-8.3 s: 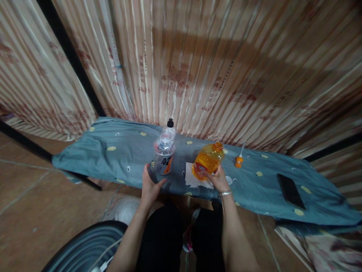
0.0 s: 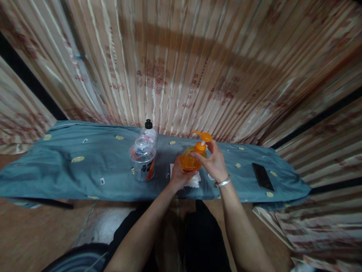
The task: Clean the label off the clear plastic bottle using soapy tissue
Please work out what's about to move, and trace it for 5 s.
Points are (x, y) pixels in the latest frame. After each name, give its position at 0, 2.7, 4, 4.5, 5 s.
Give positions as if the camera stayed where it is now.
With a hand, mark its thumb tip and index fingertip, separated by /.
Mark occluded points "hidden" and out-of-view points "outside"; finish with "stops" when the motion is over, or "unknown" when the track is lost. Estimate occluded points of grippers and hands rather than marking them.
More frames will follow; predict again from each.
orange pump head with tube: (202, 142) (239, 127) (241, 128) (239, 127) (237, 126)
right hand: (191, 151)/(199, 141) (219, 139)/(228, 137) unknown

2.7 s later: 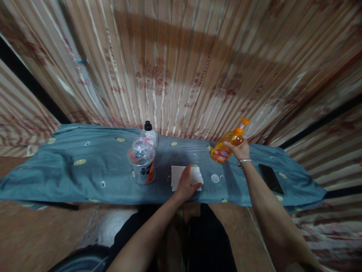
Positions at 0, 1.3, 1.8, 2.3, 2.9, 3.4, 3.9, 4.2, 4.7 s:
small clear bottle with pink label: (149, 138) (149, 138) (149, 138) (149, 138) (149, 138) (149, 138) (164, 140) (186, 158) (191, 168)
black bottle cap: (148, 125) (148, 125) (148, 125) (148, 125) (148, 125) (148, 125) (169, 124) (196, 140) (201, 148)
left hand: (198, 175)/(194, 166) (180, 178)/(176, 170) (180, 178)/(176, 169) (179, 179)/(175, 171) (143, 175)/(114, 164) (153, 174)/(127, 165) (159, 189)/(141, 174) (187, 175)/(175, 159) unknown

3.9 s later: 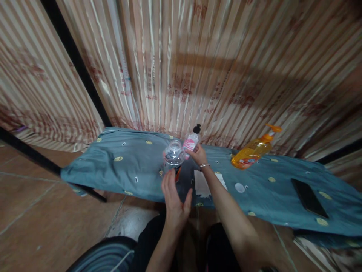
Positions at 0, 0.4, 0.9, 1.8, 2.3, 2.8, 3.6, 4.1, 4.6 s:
small clear bottle with pink label: (191, 144) (214, 161) (220, 170) (219, 172) stops
black bottle cap: (197, 129) (226, 144) (232, 151) (237, 152) (239, 155) (237, 154) (240, 154) stops
left hand: (188, 188)/(174, 171) (212, 179)/(201, 162) unknown
right hand: (185, 150)/(193, 147) (206, 167)/(212, 164) (220, 164)/(226, 155) (227, 155)/(230, 152) (225, 156)/(230, 153) (227, 157)/(231, 154) (234, 157)/(229, 152) (231, 160)/(233, 156) (230, 159)/(231, 155)

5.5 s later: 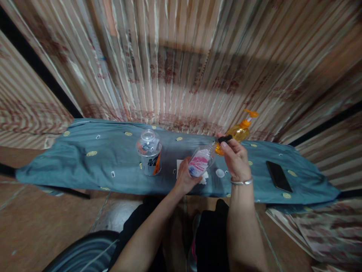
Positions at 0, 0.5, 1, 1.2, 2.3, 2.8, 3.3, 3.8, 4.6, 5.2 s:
large clear bottle with orange and black label: (149, 153) (149, 153) (149, 153) (149, 153) (152, 154) (153, 150) (164, 142) (165, 141) (158, 159) (156, 161)
small clear bottle with pink label: (200, 161) (199, 160) (200, 160) (199, 159) (198, 159) (197, 160) (198, 159) (198, 159) (196, 158) (193, 157)
black bottle cap: (225, 139) (231, 164) (228, 170) stops
left hand: (199, 168)/(194, 159) (198, 165)/(193, 156) (200, 164)/(195, 156) (199, 164)/(194, 157) (148, 164)/(142, 158) (151, 160)/(147, 156) (154, 158)/(151, 153) (147, 156)/(148, 152) (132, 167)/(136, 163) (128, 168)/(132, 163)
right hand: (220, 143)/(217, 138) (226, 164)/(228, 163) (227, 164)/(231, 158) (210, 162)/(214, 150) (192, 167)/(200, 166) (192, 167)/(200, 166) (192, 166)/(201, 166) (193, 164)/(201, 164) (191, 165)/(198, 163) (189, 166)/(195, 157)

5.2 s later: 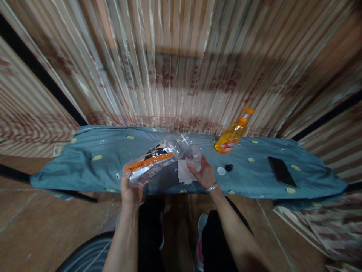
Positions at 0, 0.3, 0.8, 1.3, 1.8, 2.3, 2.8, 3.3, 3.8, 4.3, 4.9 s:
left hand: (130, 168)/(134, 164) (132, 168)/(133, 161) (133, 168)/(130, 157) (133, 170)/(129, 162) (133, 169)/(128, 158) (134, 169)/(128, 156) (135, 170)/(123, 158) (136, 171)/(122, 157) (138, 171)/(121, 157) stops

